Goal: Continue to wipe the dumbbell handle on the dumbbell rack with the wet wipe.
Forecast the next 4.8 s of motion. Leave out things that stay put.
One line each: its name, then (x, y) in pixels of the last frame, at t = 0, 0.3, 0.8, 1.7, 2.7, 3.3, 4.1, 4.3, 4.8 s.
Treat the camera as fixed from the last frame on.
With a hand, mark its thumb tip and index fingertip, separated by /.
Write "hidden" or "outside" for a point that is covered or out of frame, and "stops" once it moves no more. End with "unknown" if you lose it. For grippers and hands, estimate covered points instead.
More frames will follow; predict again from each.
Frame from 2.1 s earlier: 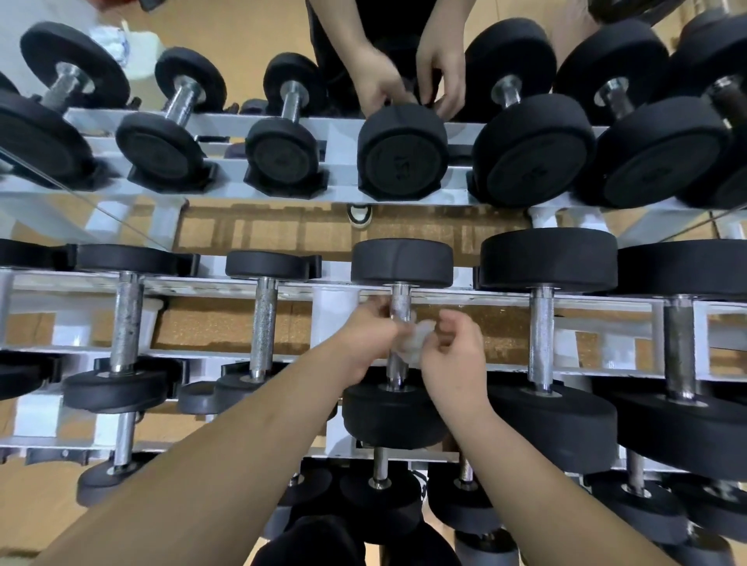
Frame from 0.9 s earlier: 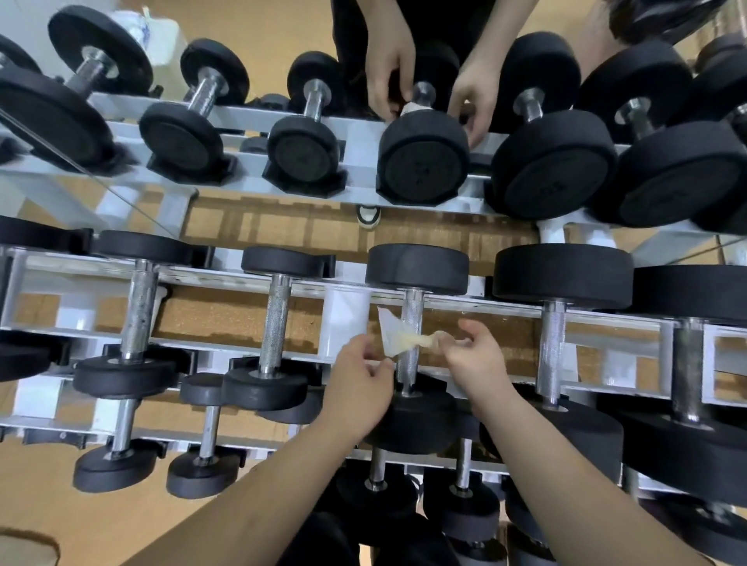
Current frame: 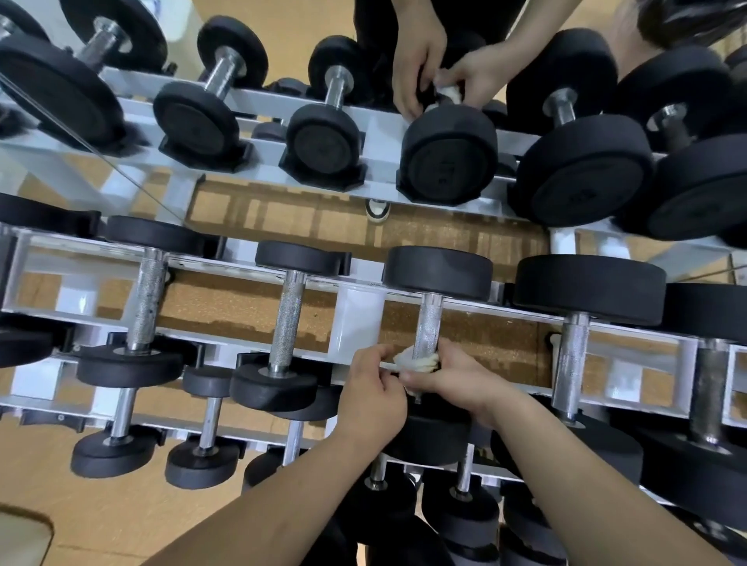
stained white wet wipe: (414, 362) (412, 339) (414, 343) (530, 428) (489, 337) (452, 363) (439, 344) (436, 340) (438, 351)
left hand: (387, 372)/(391, 346) (385, 372)/(390, 342) (386, 372)/(400, 346) (515, 405)/(521, 413) (467, 356)/(467, 354) (429, 338)/(440, 334) (419, 297)/(443, 316) (417, 323)/(436, 342) (423, 330)/(439, 344)
right hand: (397, 377)/(409, 356) (414, 319)/(421, 328) (409, 322)/(416, 317) (524, 396)/(494, 391) (517, 344)/(490, 333) (461, 326)/(451, 333) (459, 373)/(444, 369) (464, 379)/(446, 376) (468, 373)/(452, 373)

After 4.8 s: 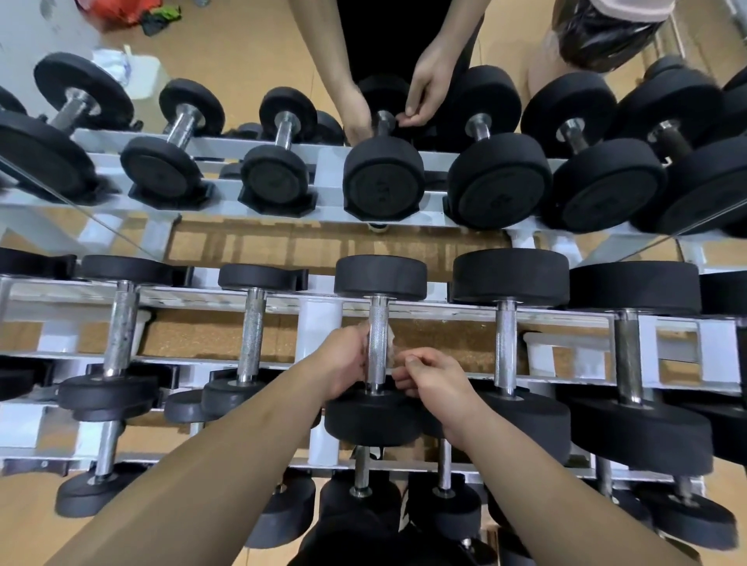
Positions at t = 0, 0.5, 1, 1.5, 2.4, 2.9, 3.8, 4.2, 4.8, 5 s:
stained white wet wipe: (389, 348) (361, 349) (478, 384) (501, 335) (533, 344) (521, 345) (516, 336) (523, 337) (518, 322) (532, 368)
left hand: (373, 330)/(389, 341) (410, 380)/(406, 375) (482, 343)/(479, 346) (491, 304)/(498, 304) (502, 302)/(527, 315) (495, 319)/(515, 325) (542, 371)/(528, 349) (523, 335)/(516, 323) (521, 319)/(514, 322) (517, 374)/(522, 384)
right hand: (411, 361)/(398, 363) (440, 353)/(429, 353) (554, 384)/(544, 382) (555, 383)/(544, 385) (532, 362)/(546, 348) (540, 366)/(534, 353) (544, 384)/(532, 365) (543, 384)/(531, 363) (547, 385)/(533, 367) (547, 386)/(532, 371)

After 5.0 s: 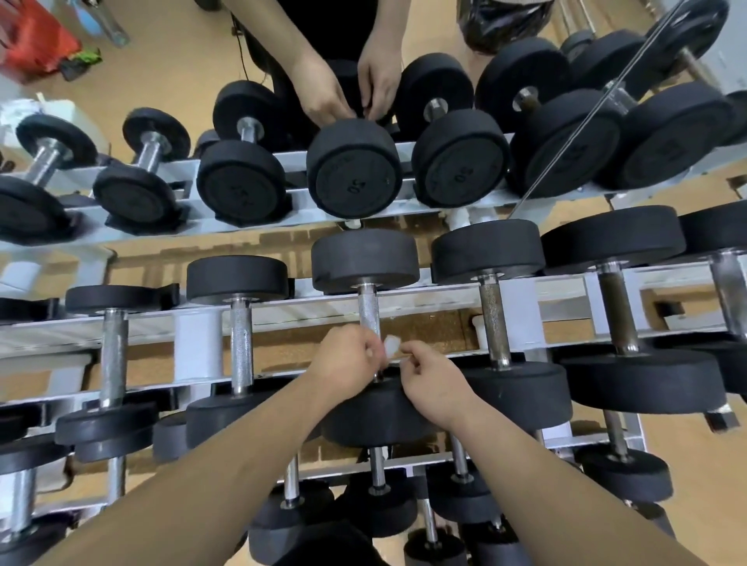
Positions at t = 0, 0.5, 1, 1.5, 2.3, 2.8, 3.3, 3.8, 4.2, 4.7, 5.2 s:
stained white wet wipe: (391, 345) (395, 347) (385, 344) (374, 325) (388, 313) (391, 321) (382, 336) (528, 352) (574, 391) (510, 314) (514, 325)
left hand: (378, 354)/(381, 363) (386, 358)/(388, 367) (383, 358)/(390, 357) (350, 344)/(344, 313) (350, 345)/(341, 311) (350, 347)/(341, 313) (349, 345)/(339, 311) (535, 369)/(545, 337) (564, 377)/(561, 372) (503, 326)/(509, 313) (511, 331)/(506, 333)
right hand: (405, 361)/(396, 349) (406, 361)/(399, 343) (394, 345)/(384, 351) (390, 303)/(387, 303) (379, 307)/(371, 307) (386, 318)/(369, 309) (399, 340)/(384, 333) (535, 359)/(523, 351) (616, 388)/(607, 381) (529, 345)/(523, 363) (532, 351)/(528, 362)

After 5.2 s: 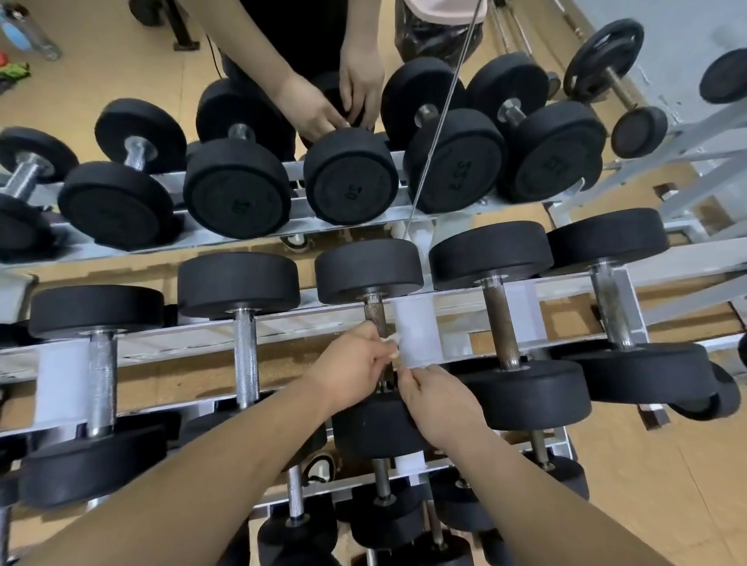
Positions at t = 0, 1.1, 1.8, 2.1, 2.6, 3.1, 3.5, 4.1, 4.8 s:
stained white wet wipe: (393, 345) (395, 356) (390, 349) (393, 353) (399, 371) (393, 337) (388, 305) (371, 310) (373, 361)
left hand: (388, 353)/(388, 354) (381, 346)/(391, 349) (379, 361)/(393, 355) (384, 351)/(390, 352) (387, 373)/(396, 375) (379, 335)/(389, 334) (371, 321)/(380, 322) (360, 315)/(371, 312) (367, 371)/(375, 374)
right hand: (405, 373)/(408, 383) (422, 394)/(411, 357) (421, 394)/(406, 360) (389, 387)/(404, 384) (399, 390)/(403, 380) stops

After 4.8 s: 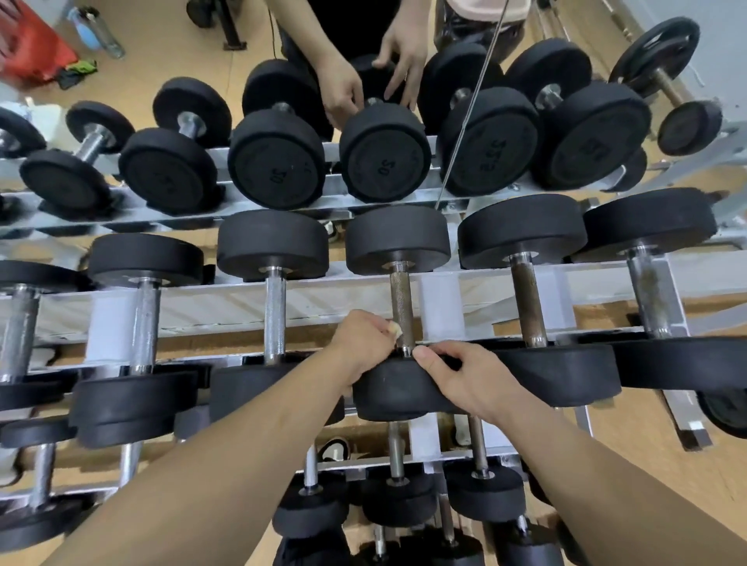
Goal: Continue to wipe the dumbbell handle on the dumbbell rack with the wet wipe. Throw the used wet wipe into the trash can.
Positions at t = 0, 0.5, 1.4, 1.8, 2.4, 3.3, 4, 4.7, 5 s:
stained white wet wipe: (394, 329) (400, 338) (414, 291) (421, 307) (420, 320) (417, 317) (480, 416) outside outside
left hand: (388, 338)/(395, 343) (382, 326)/(383, 331) (375, 321)/(377, 315) (369, 322)/(375, 315) (373, 325)/(382, 317) (376, 338)/(386, 330) (460, 394)/(479, 377) outside outside
right hand: (417, 346)/(421, 352) (416, 356)/(417, 342) (412, 296)/(406, 284) (423, 314)/(417, 310) (422, 329)/(414, 319) (427, 321)/(417, 320) (480, 416)/(472, 411) outside outside

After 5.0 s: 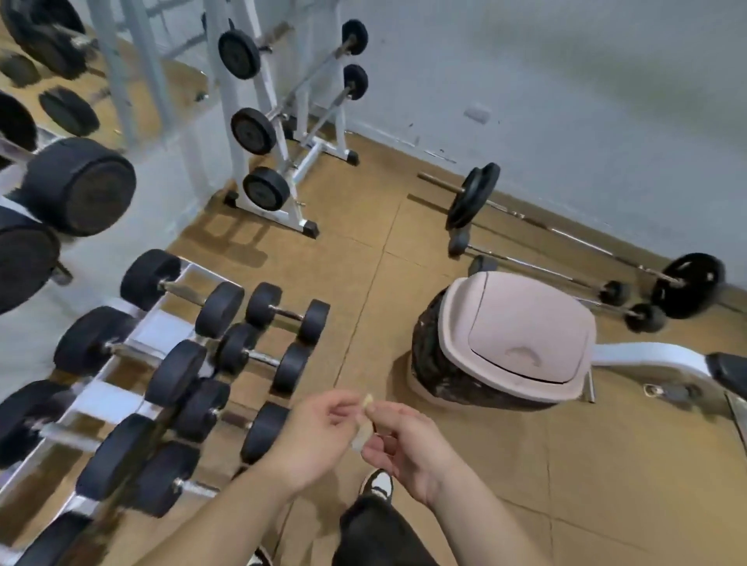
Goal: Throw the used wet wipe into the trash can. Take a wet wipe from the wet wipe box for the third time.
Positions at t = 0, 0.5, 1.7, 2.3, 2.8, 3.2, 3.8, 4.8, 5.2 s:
stained white wet wipe: (363, 422) (540, 353) hidden hidden hidden hidden hidden hidden hidden
pink trash can swing lid: (528, 329) (528, 329) (552, 305) hidden hidden hidden hidden hidden hidden
left hand: (362, 420)/(371, 398) (511, 350)/(509, 341) (507, 334)/(502, 330) outside unknown
right hand: (362, 411)/(363, 414) (539, 354)/(540, 351) (497, 338)/(497, 345) outside unknown

